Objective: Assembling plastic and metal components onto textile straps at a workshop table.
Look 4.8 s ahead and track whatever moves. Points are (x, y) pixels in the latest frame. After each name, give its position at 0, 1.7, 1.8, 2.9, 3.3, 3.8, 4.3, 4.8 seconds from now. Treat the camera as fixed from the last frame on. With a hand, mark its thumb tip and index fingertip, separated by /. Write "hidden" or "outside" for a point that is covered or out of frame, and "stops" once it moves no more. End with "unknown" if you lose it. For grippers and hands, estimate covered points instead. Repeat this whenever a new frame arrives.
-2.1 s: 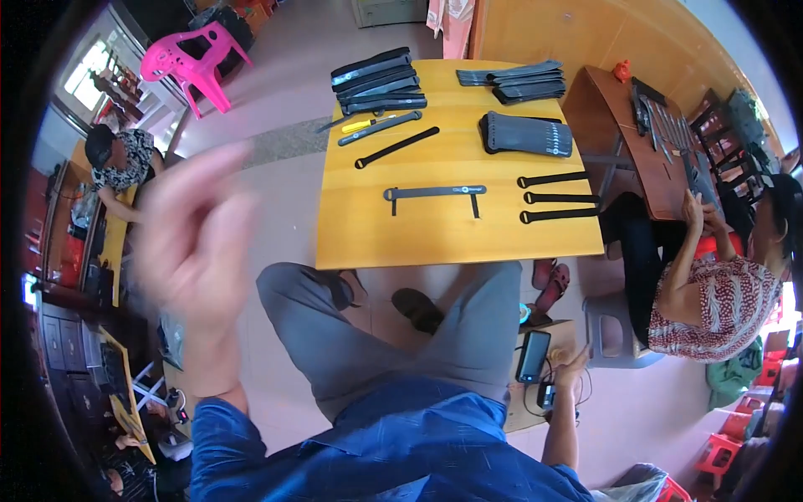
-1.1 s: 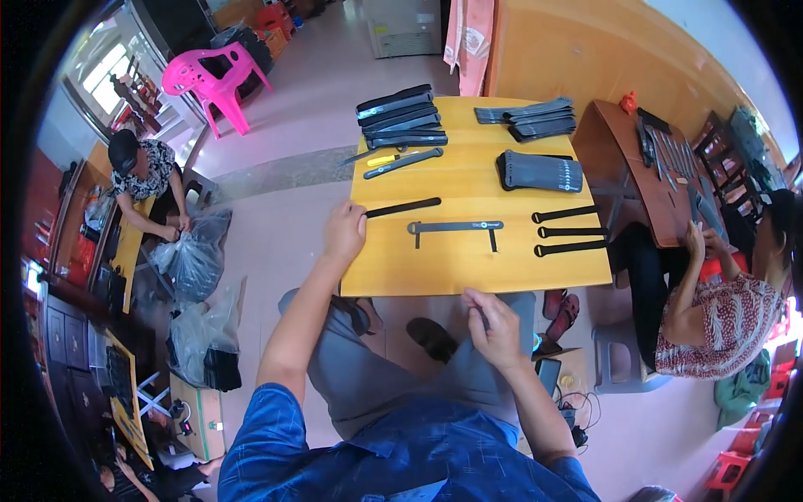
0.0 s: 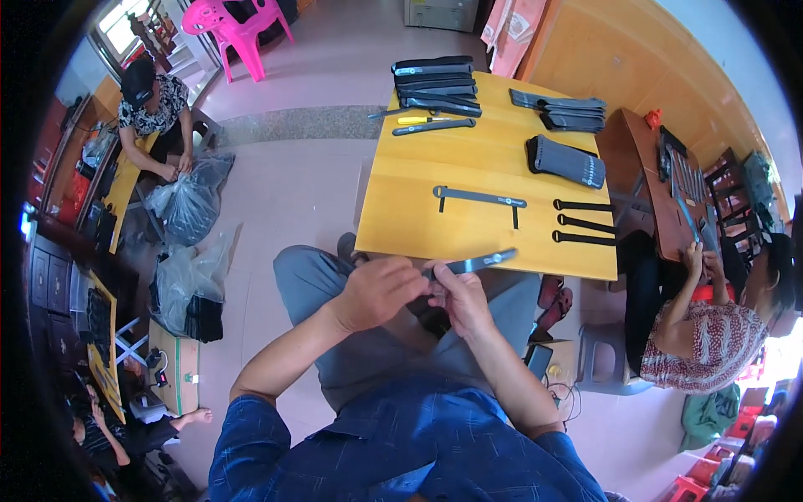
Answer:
grey and black hook-and-loop strap: (468, 265) (478, 225) (477, 225) (477, 224) (484, 226) (491, 225) stops
left hand: (413, 297)/(427, 286) (429, 205)/(424, 212) (428, 206)/(423, 211) (429, 203)/(423, 208) (434, 202)/(428, 209) stops
right hand: (441, 264)/(427, 267) (523, 214)/(523, 212) (523, 214)/(523, 212) (521, 213)/(522, 212) (526, 215)/(526, 216) stops

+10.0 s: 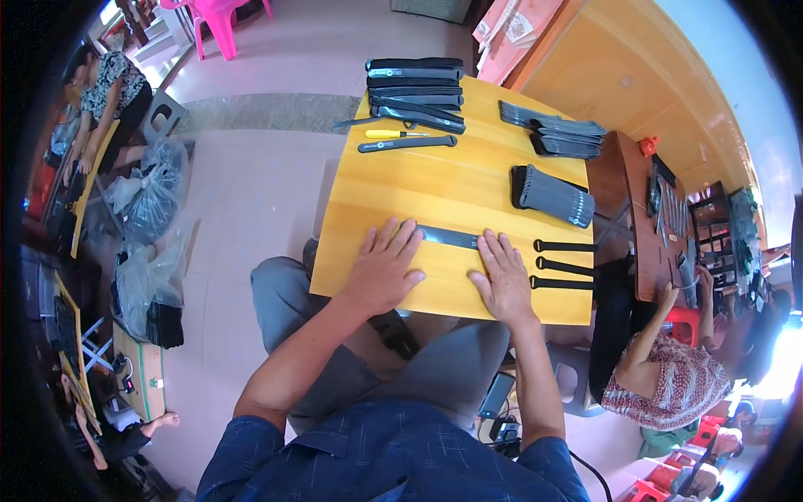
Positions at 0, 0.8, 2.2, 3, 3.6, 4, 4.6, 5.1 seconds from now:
grey and black hook-and-loop strap: (563, 284) (563, 284) (545, 320) (441, 288) (446, 249) stops
left hand: (419, 276)/(417, 234) (408, 280)/(404, 235) (456, 336)/(467, 304) (396, 272)/(396, 277) (395, 240)/(390, 245) stops
right hand: (469, 275)/(483, 238) (471, 281)/(493, 247) (511, 319)/(514, 310) (482, 295)/(483, 290) (492, 256)/(491, 255) (495, 251)/(493, 251) stops

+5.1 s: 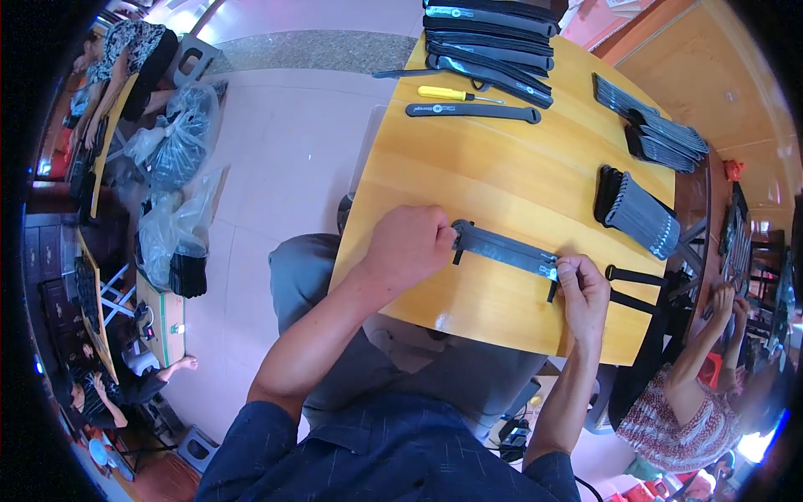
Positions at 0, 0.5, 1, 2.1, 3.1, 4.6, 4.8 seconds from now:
left hand: (448, 230)/(438, 234) (448, 230)/(436, 234) (447, 228)/(435, 233) (454, 224)/(441, 223) (445, 244)/(440, 216) (451, 279)/(450, 221) (450, 280)/(445, 223)
right hand: (563, 262)/(558, 268) (562, 261)/(558, 267) (563, 260)/(558, 267) (561, 250)/(559, 256) (497, 280)/(524, 246) unknown

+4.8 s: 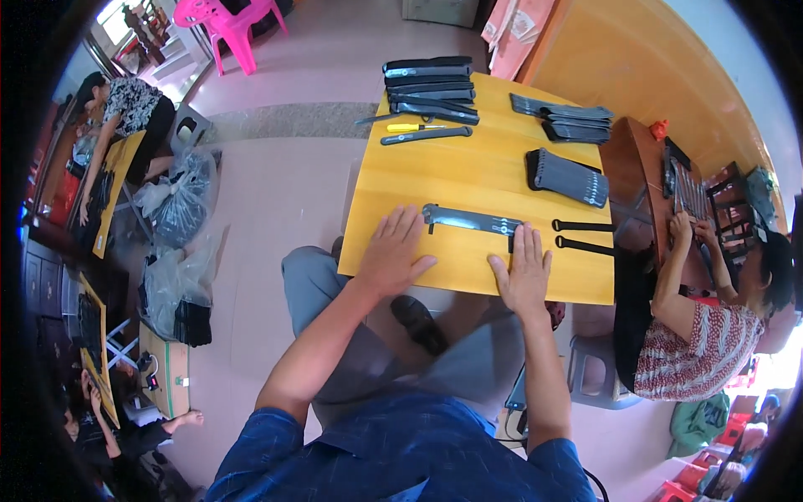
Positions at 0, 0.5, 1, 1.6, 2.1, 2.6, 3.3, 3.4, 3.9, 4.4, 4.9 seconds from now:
grey and black hook-and-loop strap: (586, 246) (586, 246) (586, 246) (586, 246) (586, 246) (575, 280) (465, 301) (459, 296) (467, 256) (469, 237) (468, 232)
left hand: (431, 260)/(419, 216) (431, 274)/(419, 227) (431, 280)/(420, 235) (426, 272)/(418, 221) (424, 267)/(420, 221) (430, 317)/(433, 281) (454, 306)/(454, 293) (439, 290)/(440, 287) (425, 247)/(426, 249) (419, 229)/(416, 235) (420, 222)/(414, 228)
right hand: (492, 257)/(522, 227) (497, 273)/(528, 238) (500, 275)/(532, 242) (490, 272)/(524, 237) (526, 262)/(556, 237) (527, 297)/(549, 270) (478, 310)/(477, 300) (481, 304)/(481, 293) (507, 273)/(508, 265) (514, 244)/(514, 241) (515, 239)/(514, 240)

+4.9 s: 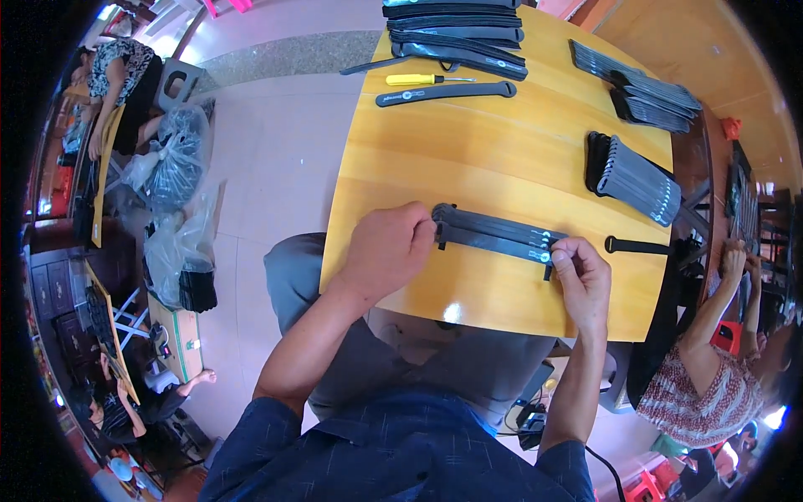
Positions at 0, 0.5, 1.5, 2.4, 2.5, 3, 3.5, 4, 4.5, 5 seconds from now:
grey and black hook-and-loop strap: (496, 245) (497, 243) (497, 241) (497, 241) (497, 241) (495, 238) (496, 233) (495, 224) (497, 219) (482, 232)
left hand: (430, 223)/(423, 228) (433, 221)/(422, 227) (433, 221)/(422, 225) (431, 219)/(421, 223) (431, 219)/(420, 223) (434, 216)/(421, 222) (435, 210)/(424, 215) (438, 203)/(428, 203) (433, 202)/(425, 195) (460, 265)/(463, 220)
right hand: (555, 252)/(554, 252) (556, 251)/(556, 254) (555, 248)/(557, 253) (554, 247)/(556, 252) (554, 247)/(556, 251) (553, 244)/(555, 246) (551, 236)/(554, 240) (551, 226)/(553, 230) (552, 219)/(560, 224) (486, 271)/(504, 238)

